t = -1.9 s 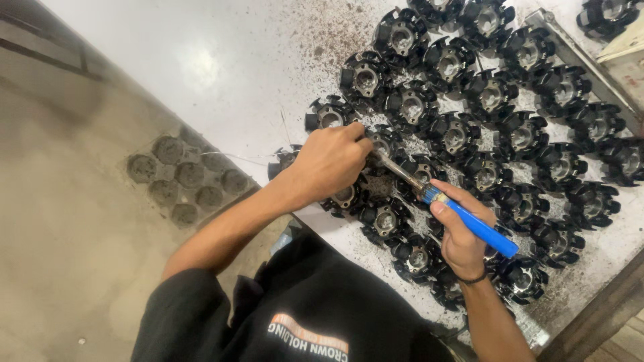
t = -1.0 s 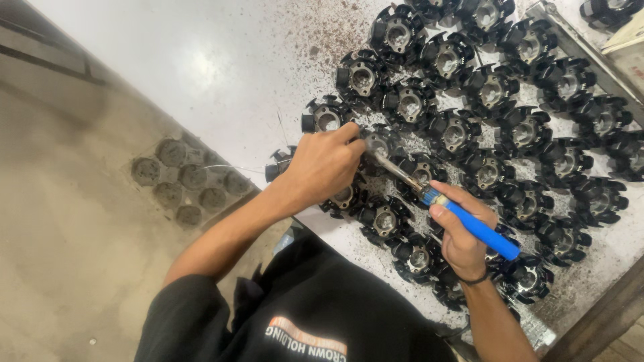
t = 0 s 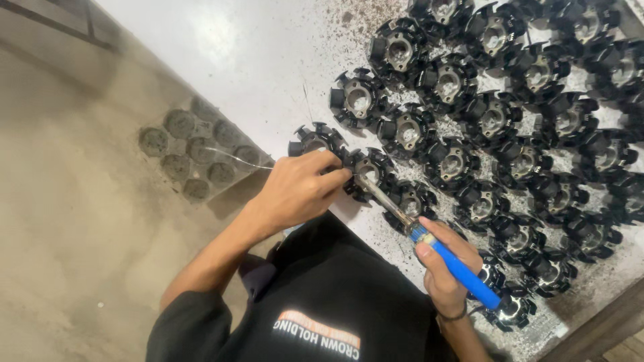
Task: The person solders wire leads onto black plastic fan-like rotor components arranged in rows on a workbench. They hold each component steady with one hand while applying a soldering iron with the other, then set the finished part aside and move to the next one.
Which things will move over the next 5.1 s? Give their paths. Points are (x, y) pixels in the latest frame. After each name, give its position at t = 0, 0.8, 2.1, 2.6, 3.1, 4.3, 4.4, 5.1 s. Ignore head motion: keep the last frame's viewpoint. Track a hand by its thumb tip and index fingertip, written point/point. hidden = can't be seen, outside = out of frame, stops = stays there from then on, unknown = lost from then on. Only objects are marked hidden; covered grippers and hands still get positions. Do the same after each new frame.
blue-handled soldering iron: (428, 239) (429, 236) (450, 281) (453, 276) (452, 279) (483, 240) (483, 239) (487, 242)
thin silver solder wire: (264, 167) (266, 176) (304, 189) (306, 192) (305, 193) hidden hidden hidden
left hand: (336, 185)/(344, 176) (341, 184)/(346, 175) (374, 214)/(387, 204) (380, 216)/(390, 205) (379, 214)/(391, 204) (420, 163)/(426, 157) stops
right hand: (423, 246)/(426, 222) (422, 243)/(424, 218) (446, 280)/(450, 262) (450, 276)/(450, 258) (452, 280)/(454, 260) (484, 240)/(488, 225) stops

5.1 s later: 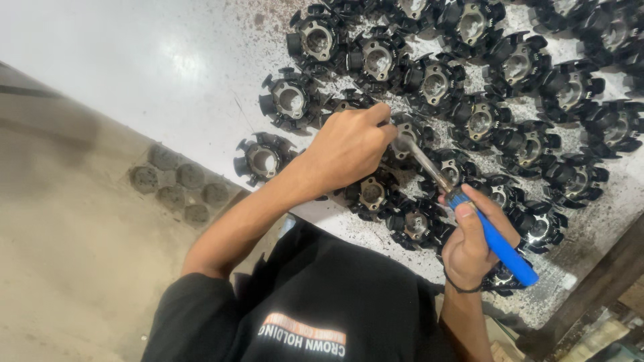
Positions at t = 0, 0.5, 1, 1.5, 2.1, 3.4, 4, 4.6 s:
blue-handled soldering iron: (465, 207) (462, 209) (509, 138) (496, 140) (494, 142) (520, 137) (506, 140) (490, 148)
thin silver solder wire: hidden hidden (583, 9) hidden hidden (340, 318) (353, 289) (293, 199)
left hand: (379, 141)/(382, 138) (384, 139)/(388, 133) (458, 56)/(508, 29) (400, 79)/(406, 79) (404, 79)/(406, 77) outside outside (395, 85)/(404, 77)
right hand: (462, 208)/(464, 191) (456, 207)/(458, 190) (504, 134)/(503, 118) (490, 136)/(492, 120) (491, 137)/(490, 121) (520, 132)/(519, 111) (501, 134)/(504, 116) (478, 144)/(483, 124)

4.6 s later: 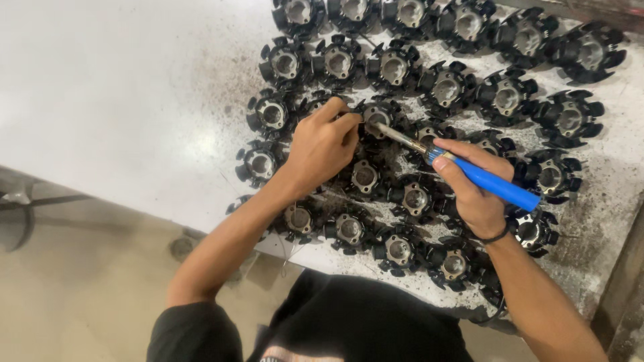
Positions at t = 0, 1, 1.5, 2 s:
blue-handled soldering iron: (452, 162) (476, 90) (467, 107) (468, 109)
thin silver solder wire: (285, 246) (282, 238) (293, 179) (304, 172)
left hand: (351, 129)/(356, 121) outside (363, 77)/(369, 72) (369, 75)/(378, 72)
right hand: (439, 162)/(439, 143) (468, 87)/(467, 72) (455, 104)/(452, 88) (454, 108)/(452, 91)

